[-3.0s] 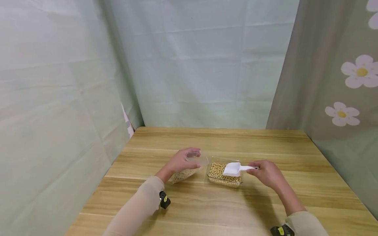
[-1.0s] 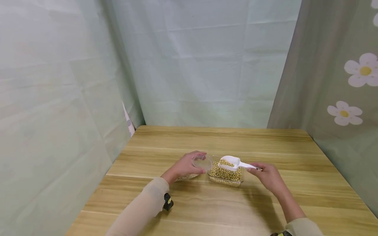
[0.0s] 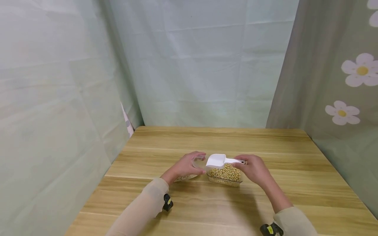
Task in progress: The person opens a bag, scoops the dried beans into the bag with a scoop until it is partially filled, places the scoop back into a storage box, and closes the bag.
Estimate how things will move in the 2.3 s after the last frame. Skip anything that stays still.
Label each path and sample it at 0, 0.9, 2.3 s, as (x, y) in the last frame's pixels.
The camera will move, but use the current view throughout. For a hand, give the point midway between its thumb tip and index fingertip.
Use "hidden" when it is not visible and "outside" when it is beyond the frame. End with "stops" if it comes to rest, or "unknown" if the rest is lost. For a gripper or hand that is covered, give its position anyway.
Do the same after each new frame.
white plastic scoop: (220, 161) (232, 171) (233, 164)
right hand: (227, 163) (237, 173) (241, 167)

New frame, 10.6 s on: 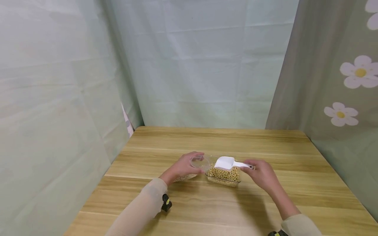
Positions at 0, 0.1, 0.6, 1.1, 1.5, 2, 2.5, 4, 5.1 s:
white plastic scoop: (229, 163) (232, 166) (234, 172) (223, 170) (223, 171) (227, 171) (230, 164) (232, 167) (223, 170)
right hand: (235, 166) (237, 168) (237, 173) (226, 174) (227, 173) (233, 174) (237, 168) (238, 169) (226, 172)

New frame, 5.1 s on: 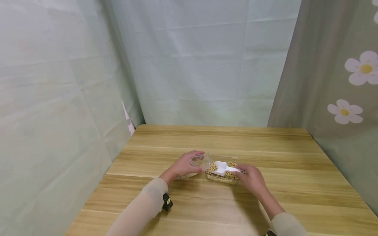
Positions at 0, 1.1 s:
white plastic scoop: (224, 168) (228, 160)
right hand: (227, 170) (234, 163)

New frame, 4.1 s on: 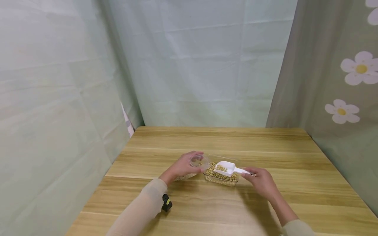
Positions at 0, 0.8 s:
white plastic scoop: (230, 168) (218, 160)
right hand: (237, 172) (224, 162)

